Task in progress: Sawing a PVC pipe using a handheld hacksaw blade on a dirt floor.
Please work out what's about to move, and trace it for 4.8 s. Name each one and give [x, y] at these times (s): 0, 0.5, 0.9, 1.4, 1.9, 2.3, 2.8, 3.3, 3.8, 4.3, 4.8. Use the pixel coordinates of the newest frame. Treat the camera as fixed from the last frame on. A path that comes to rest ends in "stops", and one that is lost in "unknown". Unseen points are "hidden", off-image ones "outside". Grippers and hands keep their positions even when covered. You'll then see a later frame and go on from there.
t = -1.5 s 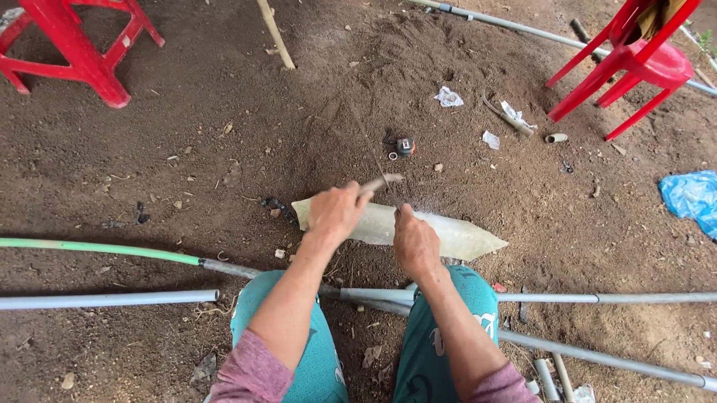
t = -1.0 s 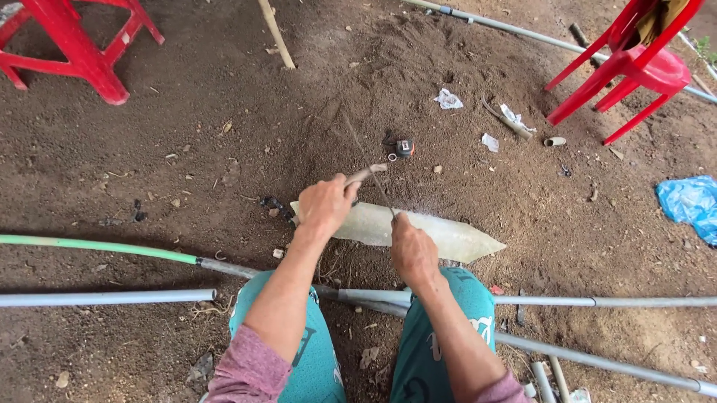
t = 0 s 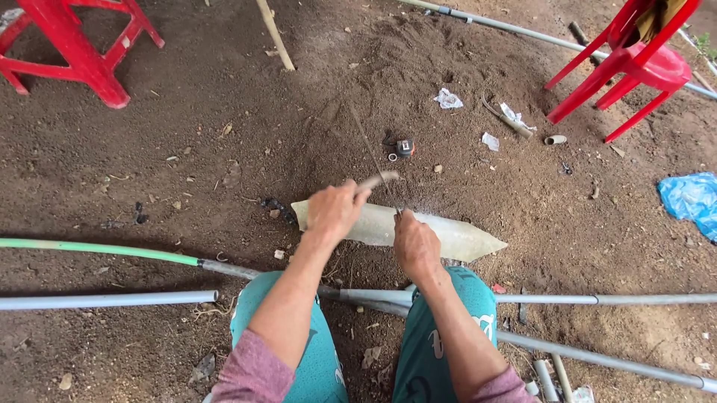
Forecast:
short beige PVC pipe: [366, 185] [348, 173] [352, 173] [373, 190] [354, 173] [350, 172] [359, 177] [361, 178] [350, 174] [364, 183] [349, 171]

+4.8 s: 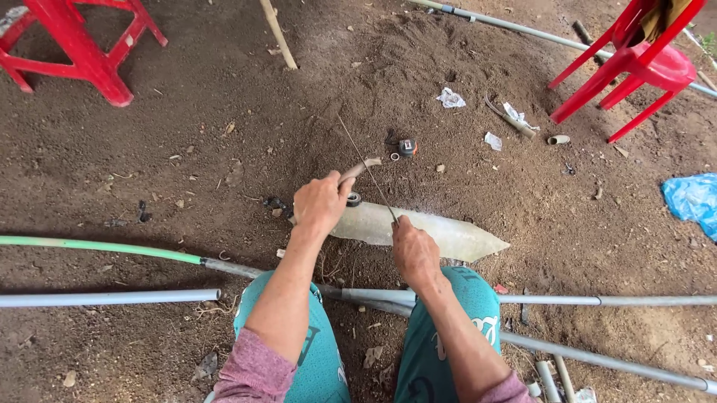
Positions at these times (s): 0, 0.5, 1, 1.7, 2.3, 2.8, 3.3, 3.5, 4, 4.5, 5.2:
short beige PVC pipe: [350, 174] [366, 183] [350, 171] [348, 170] [361, 183] [346, 174] [364, 182] [348, 174] [367, 182] [347, 173] [346, 173]
thin hacksaw blade: [367, 168] [373, 164] [366, 166] [364, 166] [368, 160] [364, 170] [371, 158] [365, 167] [375, 153] [364, 168] [362, 166]

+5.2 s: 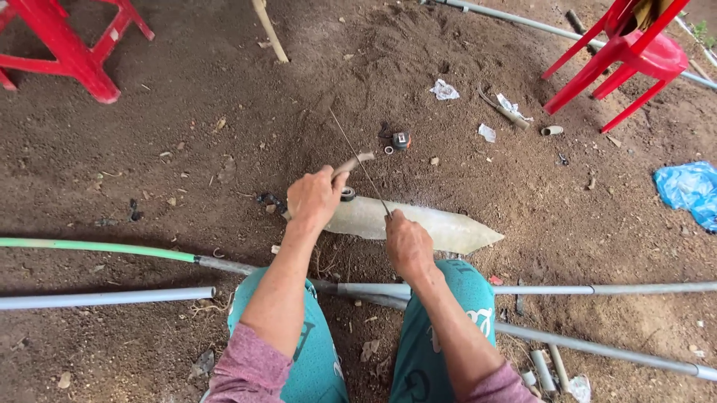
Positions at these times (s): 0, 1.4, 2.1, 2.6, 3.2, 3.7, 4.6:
short beige PVC pipe: [343, 168] [346, 171] [343, 169] [357, 175] [346, 170] [358, 176] [340, 168]

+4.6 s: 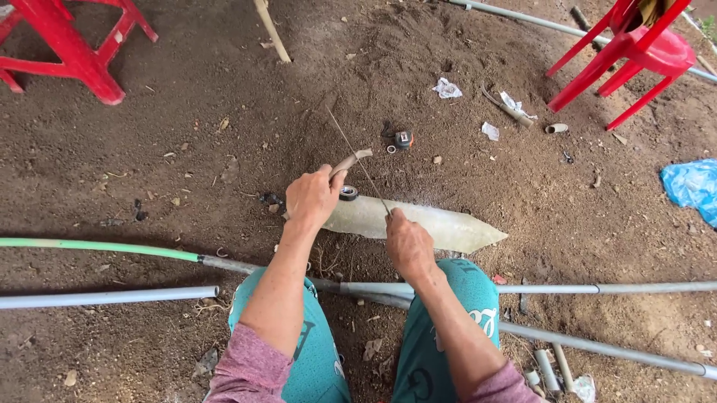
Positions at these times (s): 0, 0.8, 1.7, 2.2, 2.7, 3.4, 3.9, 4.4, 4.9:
short beige PVC pipe: [342, 166] [353, 170] [345, 163] [348, 168] [354, 173] [356, 173] [341, 165] [355, 171] [351, 169]

